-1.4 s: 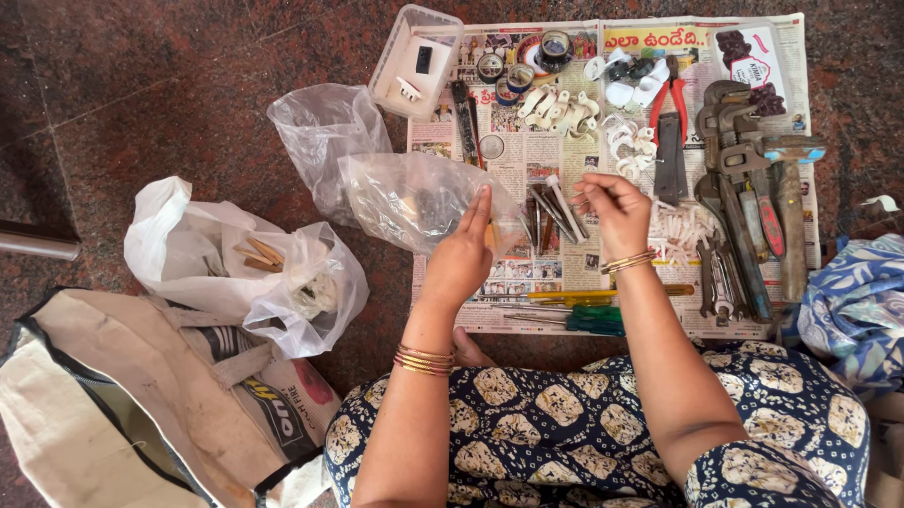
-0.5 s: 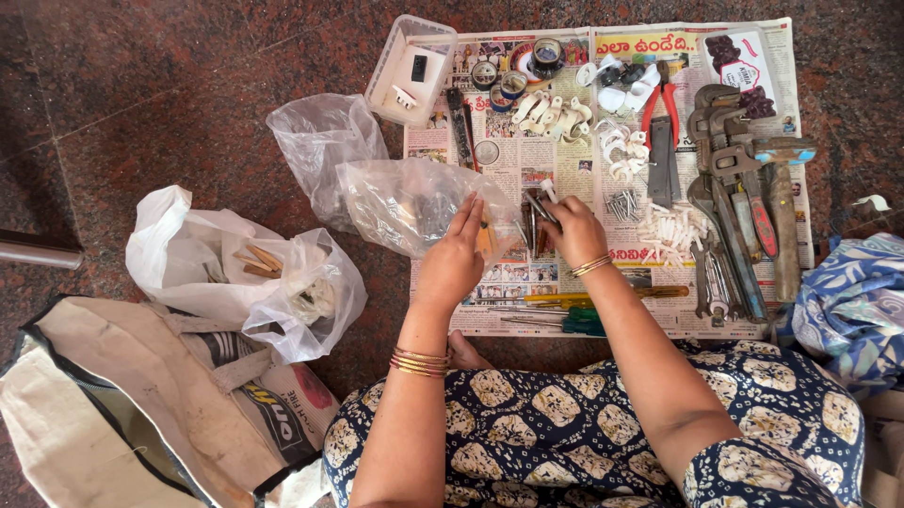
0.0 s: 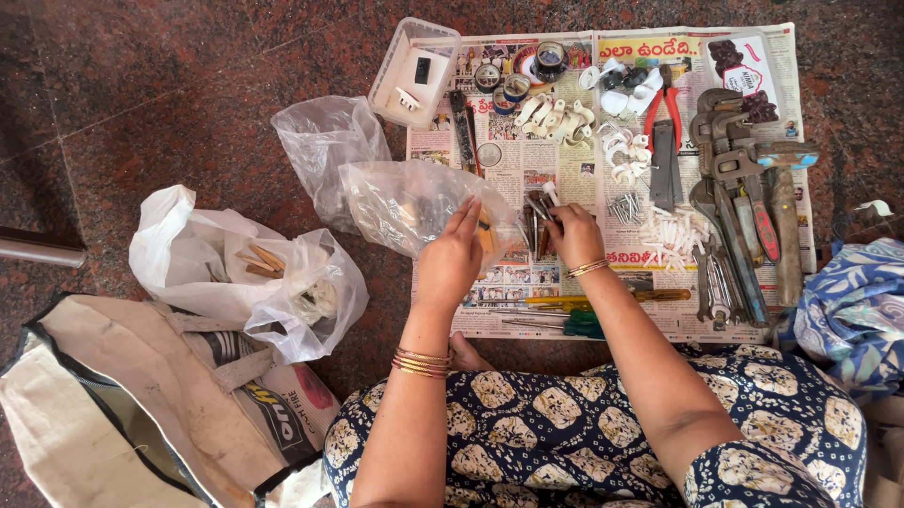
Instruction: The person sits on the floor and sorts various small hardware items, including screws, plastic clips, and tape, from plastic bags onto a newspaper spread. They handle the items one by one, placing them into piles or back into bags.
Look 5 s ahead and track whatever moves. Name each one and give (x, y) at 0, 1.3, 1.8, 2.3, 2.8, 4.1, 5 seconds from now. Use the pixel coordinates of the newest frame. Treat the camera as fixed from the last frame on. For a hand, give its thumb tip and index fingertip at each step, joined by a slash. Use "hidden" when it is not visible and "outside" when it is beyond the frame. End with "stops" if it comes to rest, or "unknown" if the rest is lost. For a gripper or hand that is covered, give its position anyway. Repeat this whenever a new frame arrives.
thin silver bolt: (542, 212) (555, 199) (517, 234) hidden hidden hidden hidden
left hand: (472, 239)/(476, 199) (476, 261)/(472, 191) stops
right hand: (546, 221)/(552, 213) (573, 201)/(572, 199) (531, 215)/(523, 210) (546, 230)/(552, 227) (521, 239)/(524, 229) (552, 209)/(547, 201) (530, 245)/(541, 243)

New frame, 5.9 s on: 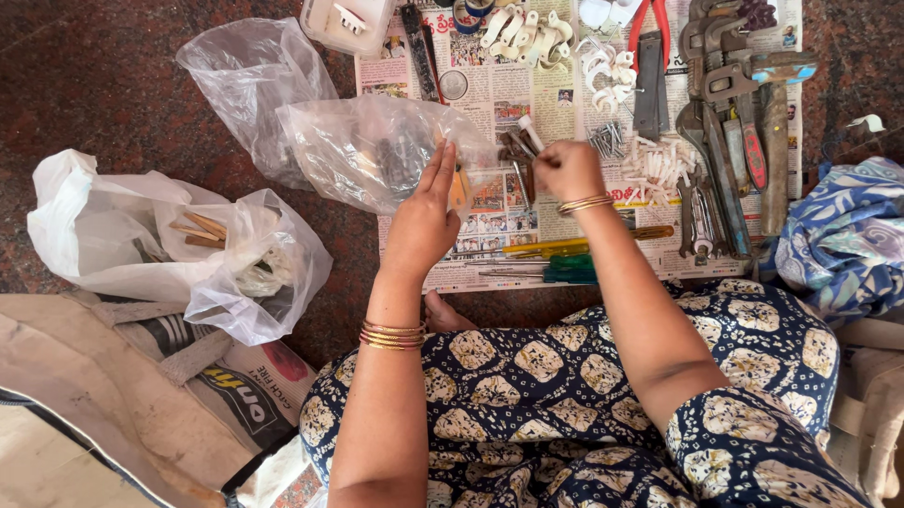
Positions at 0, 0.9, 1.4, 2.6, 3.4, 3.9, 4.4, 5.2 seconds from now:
long silver bolt: hidden hidden hidden hidden (546, 160) (546, 160) (541, 153) (550, 178)
right hand: (536, 165)/(536, 164) (538, 149)/(531, 142) (517, 204)/(540, 200) (558, 157)/(555, 148) (472, 193)/(457, 173) (554, 144)/(548, 135) (544, 184)/(554, 171) (572, 163)/(568, 166)

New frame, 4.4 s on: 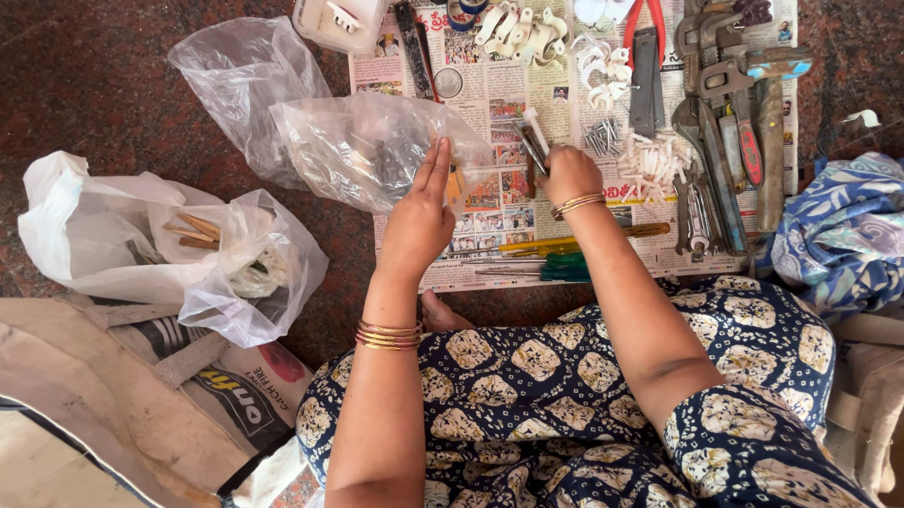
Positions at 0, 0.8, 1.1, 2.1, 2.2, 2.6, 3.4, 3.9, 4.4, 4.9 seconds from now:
long silver bolt: (535, 150) (544, 175) (489, 160) hidden hidden hidden hidden hidden hidden hidden
right hand: (539, 181)/(549, 168) (566, 160)/(562, 163) (522, 152)/(516, 148) (541, 157)/(542, 151) (540, 159)/(543, 153) (541, 168)/(548, 164) (471, 198)/(454, 163) (572, 145)/(572, 140) (549, 176)/(570, 172) (552, 169)/(562, 158)

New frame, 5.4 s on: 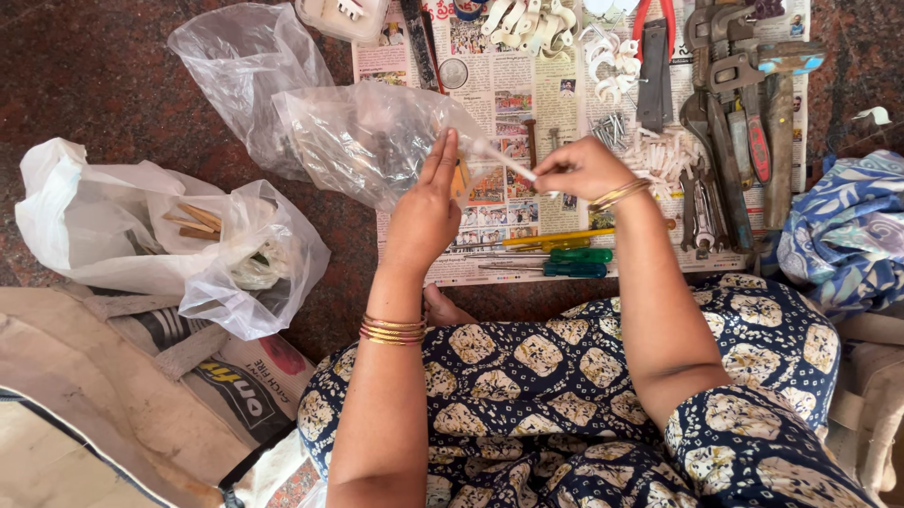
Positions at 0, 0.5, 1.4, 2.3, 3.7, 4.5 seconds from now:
long rusty bolt: (533, 150) (533, 150) (530, 154) (477, 162) hidden hidden
short steel bolt: (555, 138) (555, 138) (555, 138) (555, 138) (553, 163) (487, 175)
right hand: (539, 183)/(533, 173) (428, 166)/(440, 165) (523, 178)/(536, 160) (469, 168)/(462, 168) (556, 172)/(557, 166) (497, 179)/(495, 168)

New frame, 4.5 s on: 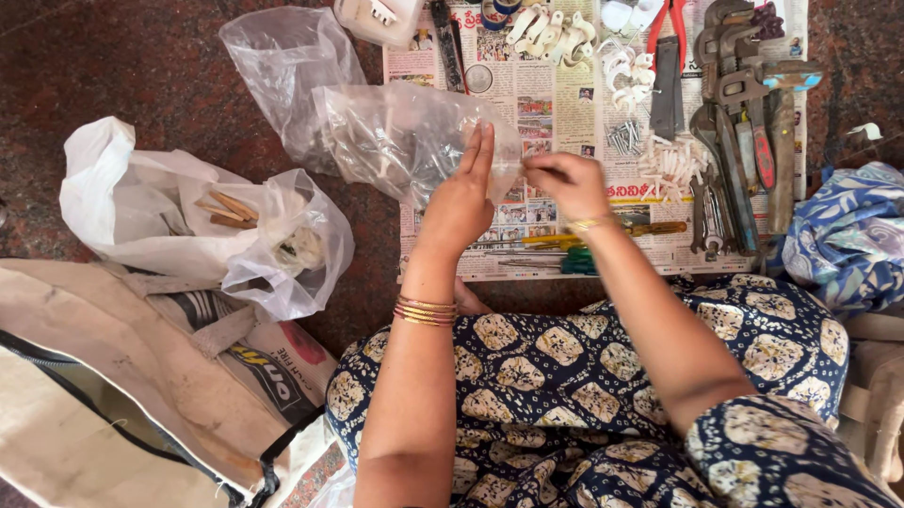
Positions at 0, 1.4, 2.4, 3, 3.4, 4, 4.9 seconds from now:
clear plastic bag with bolts: (405, 141) (437, 149) (396, 153) (396, 139) (390, 141) (381, 165) (367, 288)
left hand: (475, 198)/(484, 122) (498, 173)/(479, 167) (454, 183)/(463, 121) (457, 180)/(467, 119) (440, 160)/(443, 112) (361, 148)/(354, 110) (401, 250)/(357, 191)
right hand: (530, 174)/(527, 163) (558, 228)/(556, 220) (454, 242)/(447, 229) (471, 143)/(460, 123) (499, 171)/(481, 154) (420, 139)/(412, 129) (390, 220)/(394, 216)

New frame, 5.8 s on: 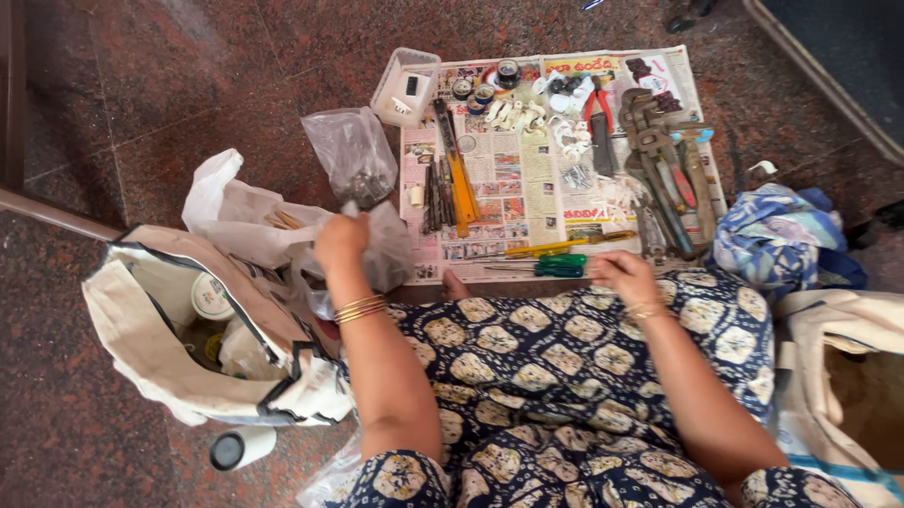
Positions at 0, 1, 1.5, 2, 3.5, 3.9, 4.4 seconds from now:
clear plastic bag with bolts: (360, 257) (356, 295) stops
empty clear plastic bag: (333, 477) (333, 477) (333, 477) (333, 477) outside (376, 237) (501, 215)
left hand: (364, 214)/(346, 227) (415, 253)/(401, 228) (492, 237)/(482, 227) (462, 181)/(454, 172) (343, 440)/(328, 441) (435, 305)/(370, 250) (418, 154)/(444, 142)
right hand: (601, 262)/(595, 259) (564, 302)/(557, 299) (542, 305)/(545, 295) (552, 299)/(542, 292) (537, 290)/(549, 294) (534, 292)/(547, 298) (580, 230)/(549, 243)

